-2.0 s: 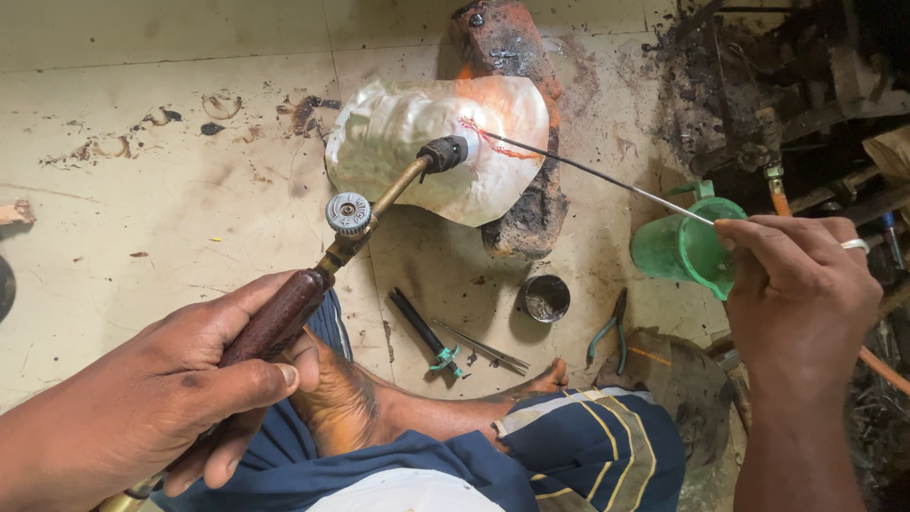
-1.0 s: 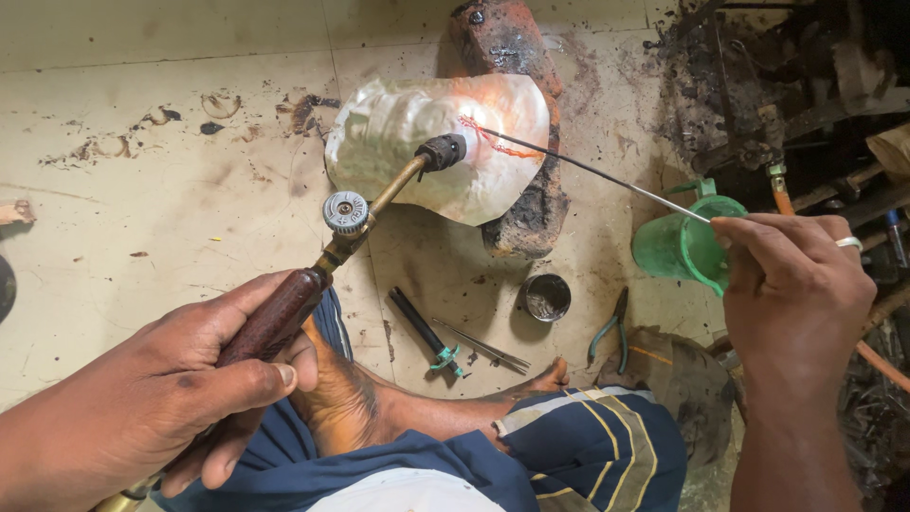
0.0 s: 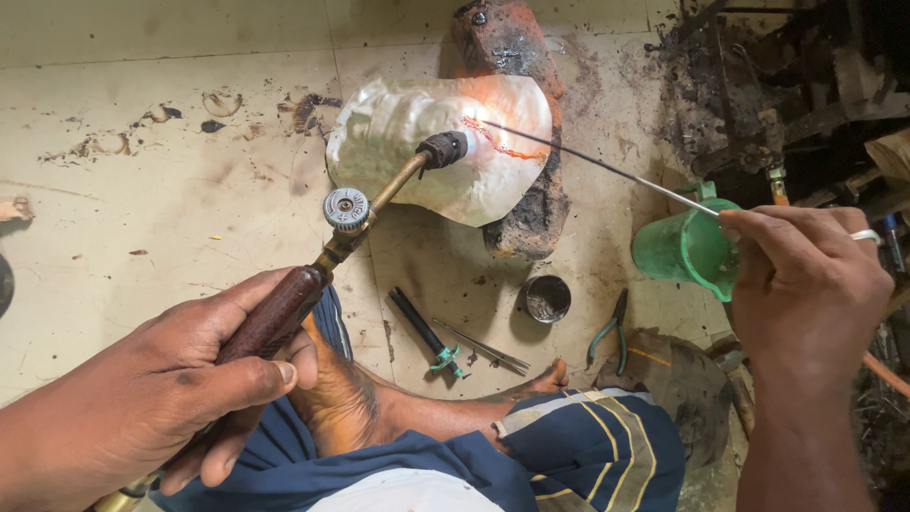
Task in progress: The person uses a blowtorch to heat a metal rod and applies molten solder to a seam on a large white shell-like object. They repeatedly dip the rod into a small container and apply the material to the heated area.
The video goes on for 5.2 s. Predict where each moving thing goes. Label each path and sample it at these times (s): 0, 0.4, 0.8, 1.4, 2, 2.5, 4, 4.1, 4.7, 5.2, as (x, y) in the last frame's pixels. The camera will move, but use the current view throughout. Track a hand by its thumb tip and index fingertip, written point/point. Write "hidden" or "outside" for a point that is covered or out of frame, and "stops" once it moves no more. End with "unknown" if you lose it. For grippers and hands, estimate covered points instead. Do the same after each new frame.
left hand: (297, 368)/(290, 349) (296, 368)/(295, 346) (293, 365)/(303, 337) (316, 358)/(310, 325) (314, 357)/(309, 326) (287, 368)/(290, 346) (285, 372)/(295, 338) (286, 372)/(288, 343) (293, 371)/(291, 341) (289, 372)/(296, 336)
right hand: (756, 229)/(735, 223) (751, 223)/(735, 220) (751, 225)/(735, 220) (744, 223)/(727, 215) (749, 221)/(732, 213) (745, 219)/(729, 214) (743, 216)/(728, 215) (744, 218)/(728, 215) stops

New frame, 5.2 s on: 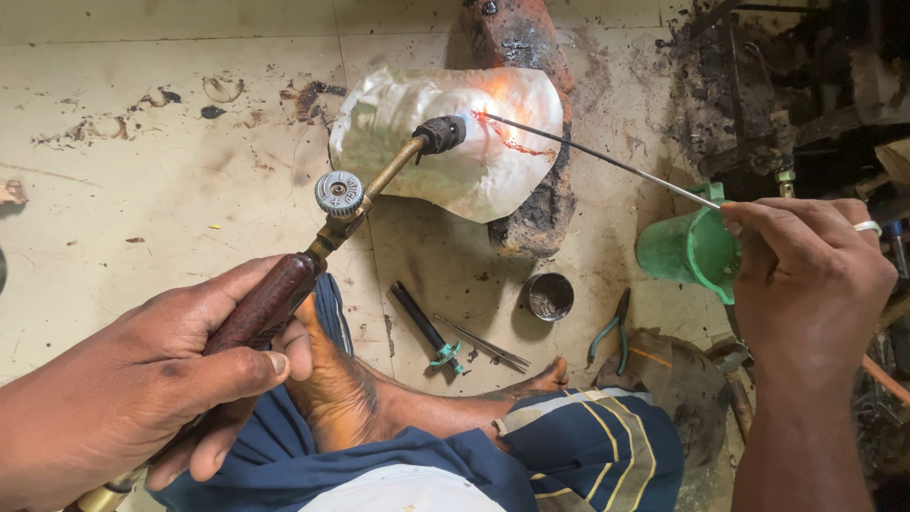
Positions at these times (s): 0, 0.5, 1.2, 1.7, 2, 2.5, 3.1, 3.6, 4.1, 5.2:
brass blowtorch with brown handle: (324, 242) (322, 245) (321, 245) (320, 244) (272, 226) (331, 280) (335, 267) (337, 268) (340, 270) (315, 285)
long thin metal rod: (644, 175) (643, 173) (641, 174) (643, 175) (664, 176) (647, 192) stops
left hand: (287, 359)/(294, 324) (281, 366)/(289, 330) (286, 363)/(285, 336) (272, 370)/(293, 317) (216, 388)/(244, 319) (291, 408)/(316, 343) (302, 387)/(311, 323) (311, 387)/(316, 323) (313, 390)/(319, 317) (252, 420)/(294, 329)
right hand: (757, 217)/(741, 216) (753, 216)/(737, 215) (753, 219)/(734, 214) (755, 215)/(742, 214) (774, 225)/(761, 223) (756, 235)/(742, 233) (758, 234)/(744, 235) (747, 250)/(743, 237) (742, 255)/(742, 240) (752, 235)/(738, 234)

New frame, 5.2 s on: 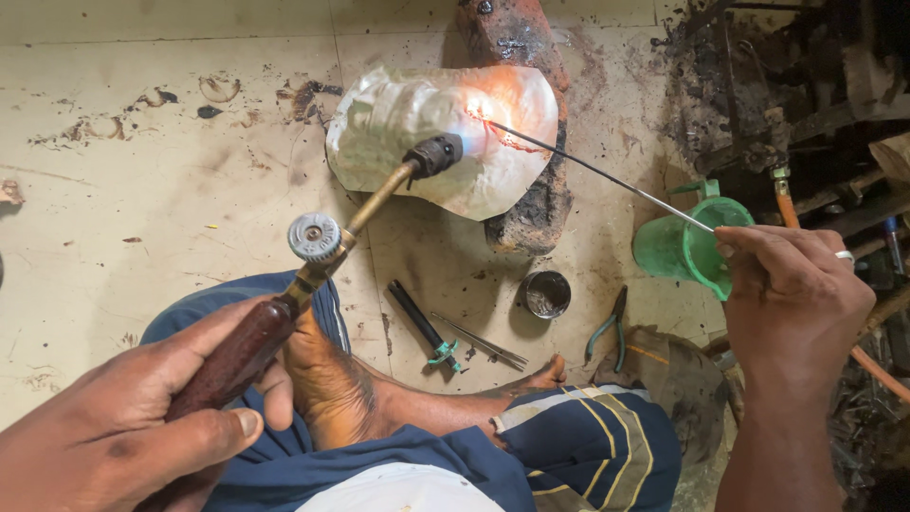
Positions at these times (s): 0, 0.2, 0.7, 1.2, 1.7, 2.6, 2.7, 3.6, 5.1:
brass blowtorch with brown handle: (304, 284) (320, 294) (320, 289) (317, 290) (315, 287) (320, 288) (320, 288) (265, 283) (396, 307)
long thin metal rod: (643, 195) (644, 196) (642, 194) (642, 192) (645, 188) (647, 196) (648, 195) (602, 353) (528, 321)
left hand: (241, 423)/(284, 329) (252, 429)/(286, 335) (260, 422)/(292, 329) (258, 423)/(293, 330) (261, 423)/(292, 333) (265, 420)/(291, 332) (264, 422)/(293, 333) (220, 442)/(251, 329) (273, 416)/(281, 334)
right hand: (744, 232)/(730, 232) (742, 241)/(734, 232) (741, 240)/(730, 234) (743, 235)/(733, 233) (743, 234)/(735, 232) (753, 235)/(737, 237) (754, 236)/(739, 237) (630, 425)/(632, 410) (342, 373)/(340, 330)

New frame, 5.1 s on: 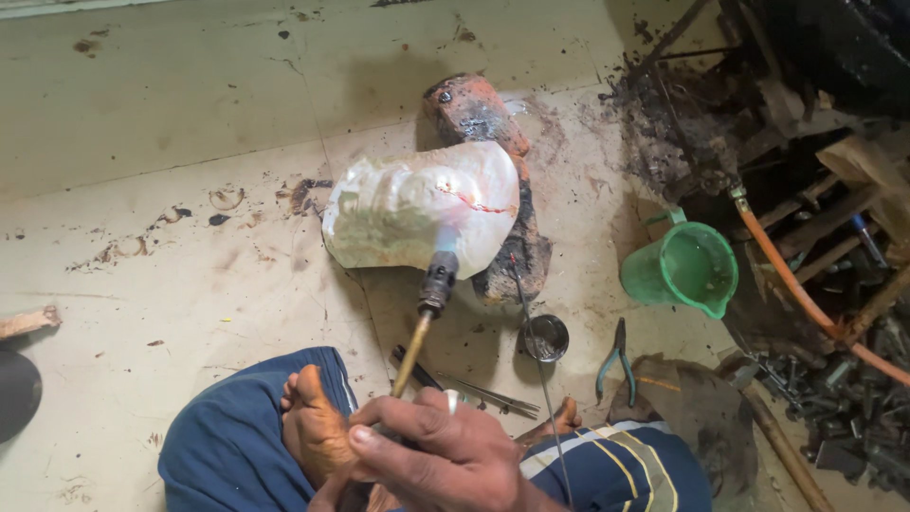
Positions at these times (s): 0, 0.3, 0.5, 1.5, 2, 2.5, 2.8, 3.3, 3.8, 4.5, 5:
brass blowtorch with brown handle: (402, 377) (311, 388) (292, 384) (307, 399) (290, 408) (285, 413) (292, 412) (358, 409) (282, 382) (322, 379) (353, 333)
metal tweezers: (495, 398) (495, 398) (495, 398) (583, 380) (630, 335) (570, 340) (577, 337) (585, 261) (482, 212) (599, 238) (573, 349)
left hand: (301, 507)/(299, 422) (289, 506)/(289, 419) outside/(287, 422) outside/(291, 442) (271, 480)/(290, 454) (280, 511)/(286, 466) (275, 493)/(291, 462) outside/(320, 448) outside/(276, 426) (301, 509)/(290, 408) (350, 441)/(333, 365)
right hand: (364, 461)/(358, 427) (492, 362)/(489, 295) (560, 315)/(559, 306) (588, 394)/(588, 378) (599, 339)/(599, 326) (553, 344)/(555, 331) (559, 341)/(560, 330) (549, 254)/(550, 242) (461, 214)/(459, 201) (572, 222)/(572, 215) (586, 342)/(587, 353)

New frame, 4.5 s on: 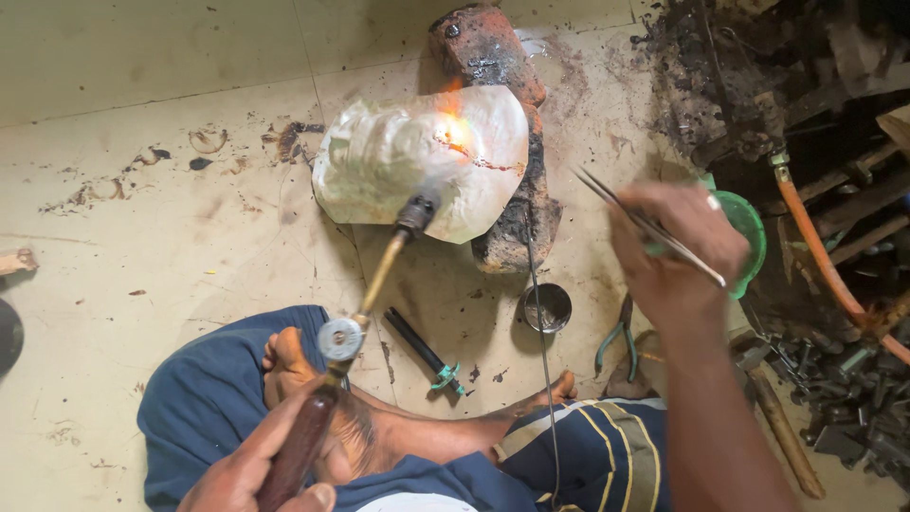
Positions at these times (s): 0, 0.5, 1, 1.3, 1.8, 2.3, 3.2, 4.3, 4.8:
brass blowtorch with brown handle: (343, 353) (374, 312) (372, 303) (399, 305) (392, 308) (400, 308) (398, 306) (385, 310) (362, 307)
long thin metal rod: (543, 348) (543, 348) (543, 348) (543, 348) (543, 348) (543, 348) (543, 348) (543, 348) (549, 329)
metal tweezers: (651, 228) (607, 331) (608, 299) (654, 301) stops
left hand: (320, 479)/(311, 381) (366, 423)/(352, 342) (369, 413)/(351, 334) (396, 416)/(376, 336) (385, 411)/(374, 324) (388, 409)/(377, 324) (380, 415)/(374, 325) (365, 417)/(353, 328) (351, 417)/(341, 330)
right hand: (620, 206)/(621, 198) (621, 324)/(621, 335) (626, 298)/(629, 304) (492, 333)/(499, 259) (378, 290)/(395, 271) (377, 287)/(403, 277) (368, 292)/(396, 252) (548, 294)/(579, 257) (563, 381)/(565, 358)

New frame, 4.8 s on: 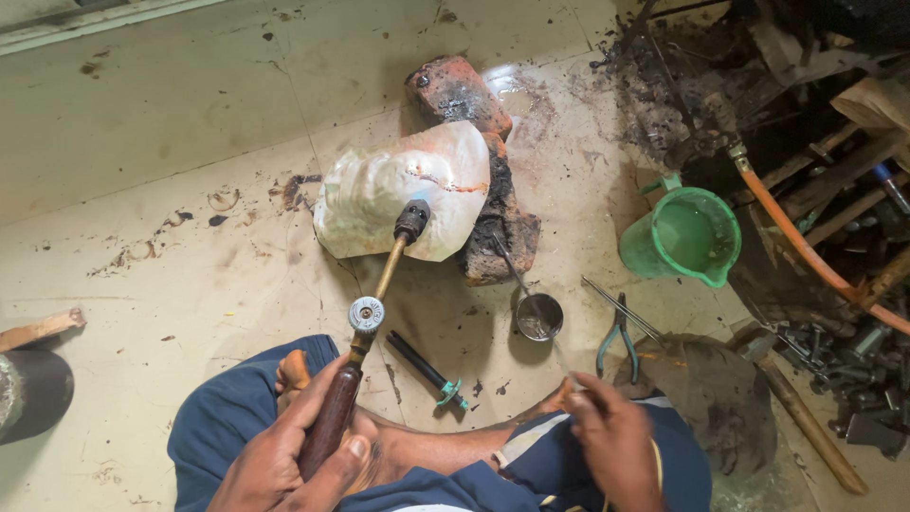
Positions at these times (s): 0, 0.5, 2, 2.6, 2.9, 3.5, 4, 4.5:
brass blowtorch with brown handle: (361, 338) (361, 345) (341, 342) (323, 345) (320, 348) (315, 349) stops
long thin metal rod: (556, 348) (624, 253) (594, 222) (583, 224) (576, 228) stops
left hand: (355, 444)/(344, 362) (353, 460)/(345, 378) (332, 446)/(286, 331) (310, 459)/(250, 342) (306, 462)/(250, 347) (304, 465)/(248, 346) (302, 470)/(251, 351) (301, 471)/(251, 353)
right hand: (575, 400)/(576, 377) (662, 290)/(660, 269) (627, 248)/(620, 238) (616, 246)/(610, 240) (608, 245)/(599, 240) (603, 248)/(601, 241) stops

